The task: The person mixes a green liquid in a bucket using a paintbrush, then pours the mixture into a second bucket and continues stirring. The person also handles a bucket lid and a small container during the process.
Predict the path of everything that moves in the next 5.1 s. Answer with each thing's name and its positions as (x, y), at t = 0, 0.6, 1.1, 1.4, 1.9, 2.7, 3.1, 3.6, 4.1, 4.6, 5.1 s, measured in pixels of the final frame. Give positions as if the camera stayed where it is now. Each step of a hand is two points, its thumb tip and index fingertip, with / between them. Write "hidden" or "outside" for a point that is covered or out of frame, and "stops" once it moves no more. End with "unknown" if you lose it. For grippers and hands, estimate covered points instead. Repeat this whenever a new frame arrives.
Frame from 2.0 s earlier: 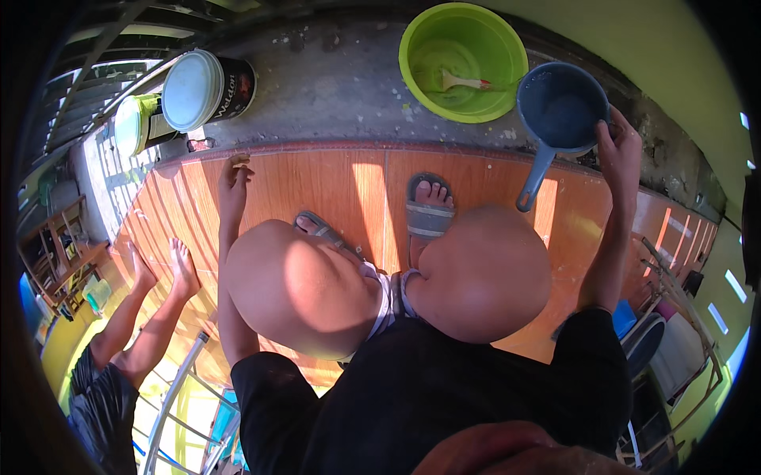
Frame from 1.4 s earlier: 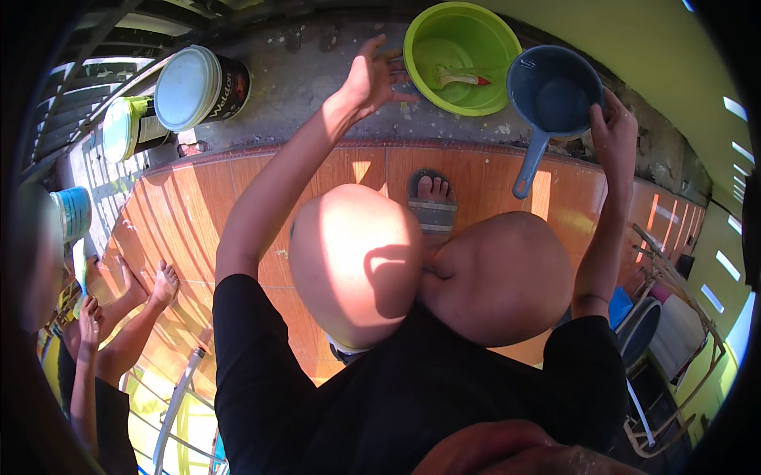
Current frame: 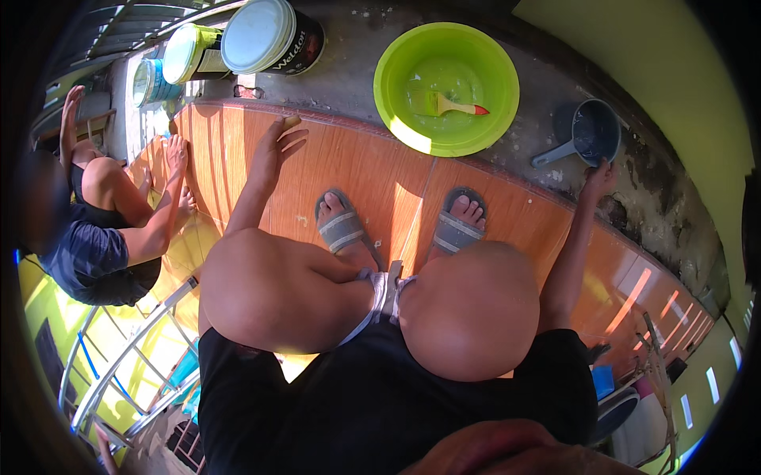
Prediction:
blue plastic water dipper: (592, 133) (569, 123) stops
bucket of green paint: (197, 53) (197, 53) (198, 52) (189, 57) (177, 62) (197, 120) (285, 58) (300, 64) (322, 67) (323, 71) (333, 66)
white bucket lid with green underside: (180, 53) (180, 53) (180, 49) (176, 54) (168, 61) (151, 126) (229, 65) (254, 64) (282, 67) (294, 65) (260, 26)
left hand: (283, 120)/(299, 118) (207, 95)/(214, 92) (187, 74)/(193, 70) (179, 72)/(182, 74) (153, 61)/(168, 57) (185, 94)/(207, 129) (272, 31)/(288, 71) (286, 38)/(301, 57) (281, 49)/(288, 60) (270, 67)/(273, 61) (269, 79)/(278, 72)
right hand: (605, 154)/(606, 150) (660, 213)/(669, 209) (423, 54)/(428, 59) (309, 29)/(331, 22) (323, 52)/(333, 53) (280, 69)/(300, 54) (323, 74)/(334, 59) (332, 99)/(324, 88) (337, 110)/(336, 104) (336, 99)/(337, 94) (311, 2)/outside

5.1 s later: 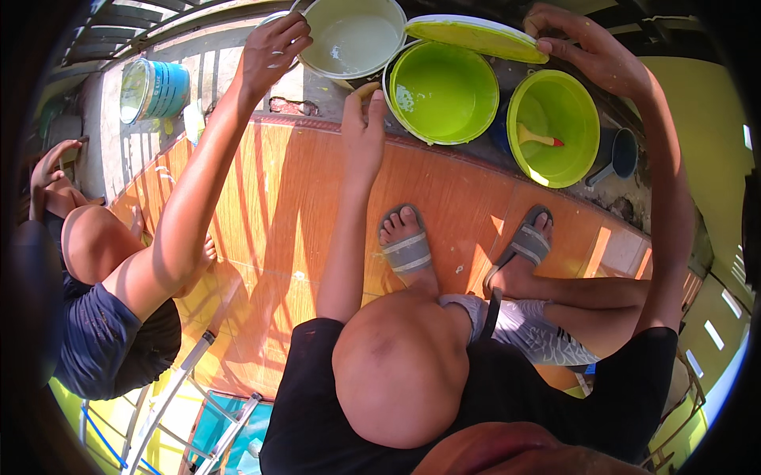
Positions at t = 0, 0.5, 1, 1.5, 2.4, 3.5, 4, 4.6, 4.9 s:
white bucket lid with green underside: (477, 38) (503, 42) (471, 35) stops
paintbrush with red-tipped wooden handle: (531, 137) (531, 137) (531, 137) (531, 137) (527, 125) (545, 120) (610, 139) (590, 155) (594, 152)
left hand: (381, 96)/(377, 89) (373, 98)/(389, 91) (385, 95)/(389, 90) (393, 104)/(394, 92) (381, 198)/(385, 188) (403, 213)/(410, 211) (402, 213)/(410, 211) (412, 174)/(419, 166) (422, 179)/(427, 166)
right hand: (535, 42)/(531, 39) (523, 36)/(522, 37) (500, 24)/(497, 24) (529, 41)/(525, 38) (526, 130)/(530, 121) (542, 120)/(546, 120) (626, 152)/(620, 149) (608, 183)/(605, 174) (613, 178)/(610, 171)

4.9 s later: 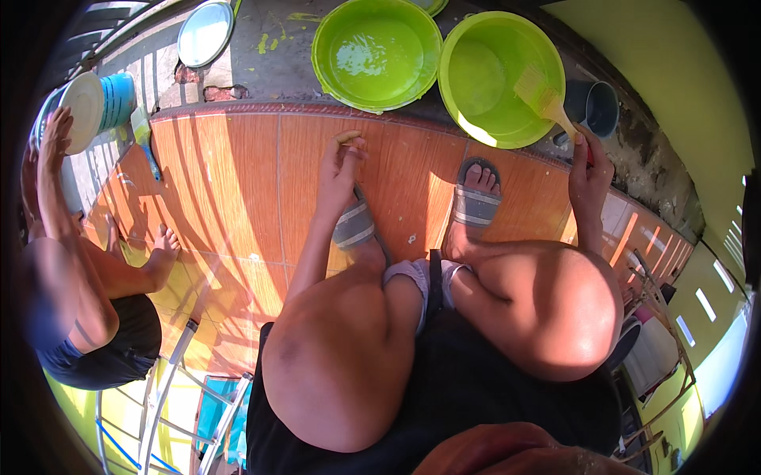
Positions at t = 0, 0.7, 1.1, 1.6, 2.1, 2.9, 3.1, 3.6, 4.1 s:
paintbrush with red-tipped wooden handle: (551, 106) (547, 71) (572, 91) (380, 41) (369, 56) (370, 46) (376, 58) (393, 54) (424, 65)
left hand: (353, 149)/(359, 135) (337, 136)/(340, 117) (338, 162)/(343, 148) (362, 187)/(366, 178) (362, 188)/(368, 179) (361, 187)/(365, 179) (360, 187)/(366, 179) (359, 184)/(365, 178) (355, 183)/(364, 177)
right hand: (582, 138)/(579, 129) (581, 102)/(576, 97) (623, 112)/(609, 112) (441, 33)/(457, 21) (399, 58)/(405, 43) (411, 42)/(418, 29) (396, 63)/(407, 55) (453, 51)/(462, 43) (480, 80)/(478, 66)

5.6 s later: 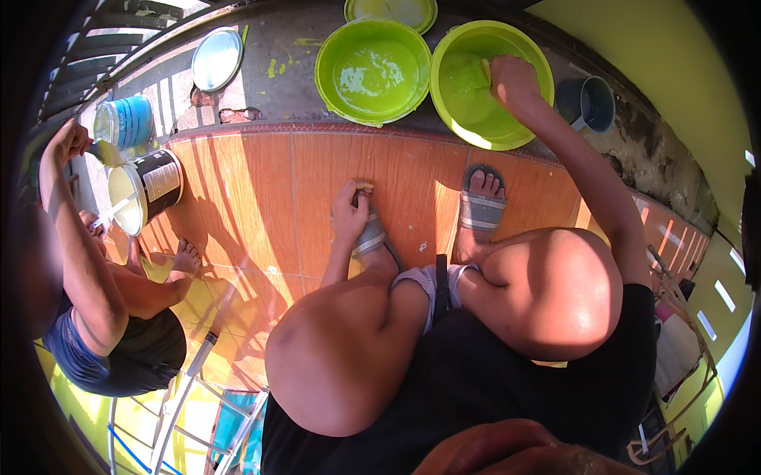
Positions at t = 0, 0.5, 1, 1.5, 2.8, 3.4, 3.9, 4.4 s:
paintbrush with red-tipped wooden handle: (486, 74) (476, 76) (481, 82) (485, 63) (501, 90) (496, 105) (537, 91) (379, 64)
right hand: (497, 79)/(497, 72) (482, 88)/(481, 81) (484, 79)/(490, 77) (495, 78)/(494, 73) (514, 88)/(520, 88) (507, 102)/(514, 100) (568, 100)/(566, 105) (387, 64)/(396, 60)

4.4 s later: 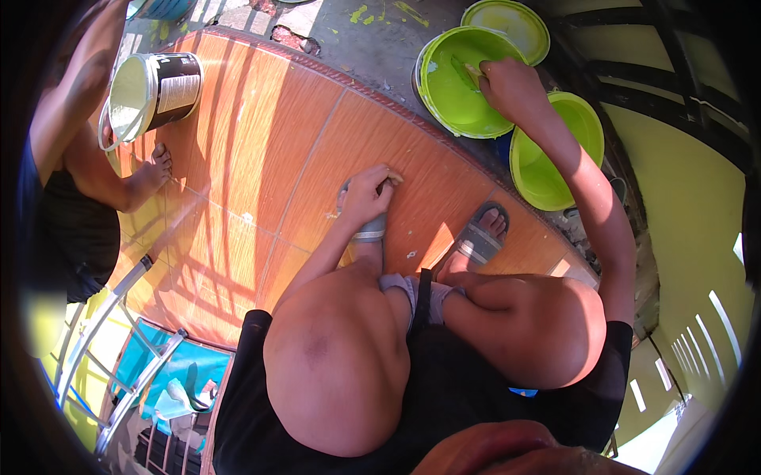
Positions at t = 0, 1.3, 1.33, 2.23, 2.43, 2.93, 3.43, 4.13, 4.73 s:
paintbrush with red-tipped wooden handle: (474, 75) (561, 121) (561, 120) (546, 148) (528, 132) (542, 131) (531, 124) (532, 130) (556, 148)
right hand: (483, 79)/(490, 80) (590, 147)/(574, 134) (592, 148)/(575, 135) (561, 154)/(560, 153) (537, 135)/(539, 137) (549, 137)/(550, 133) (532, 137)/(530, 131) (537, 132)/(539, 130) (579, 183)/(565, 165)

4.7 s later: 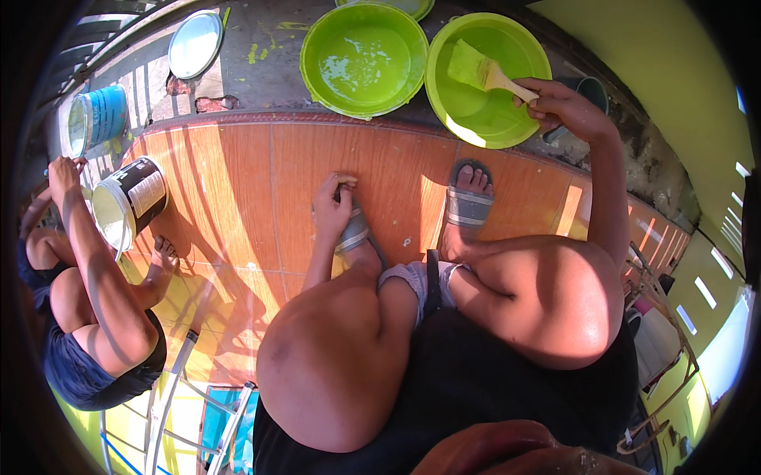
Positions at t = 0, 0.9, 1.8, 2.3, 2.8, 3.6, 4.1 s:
paintbrush with red-tipped wooden handle: (492, 77) (547, 96) (530, 92) (527, 95) (497, 51) (377, 67) (433, 53)
left hand: (345, 188)/(353, 182) (384, 172)/(393, 153) (416, 139)/(428, 118) (412, 137)/(426, 115) (349, 178)/(352, 169) (352, 184)/(357, 175) (349, 186)/(355, 175)
right hand: (534, 102)/(513, 90) (573, 122)/(569, 115) (550, 115)/(543, 104) (555, 112)/(542, 111) (530, 58)/(517, 67) (395, 53)/(403, 57) (466, 49)/(450, 51)

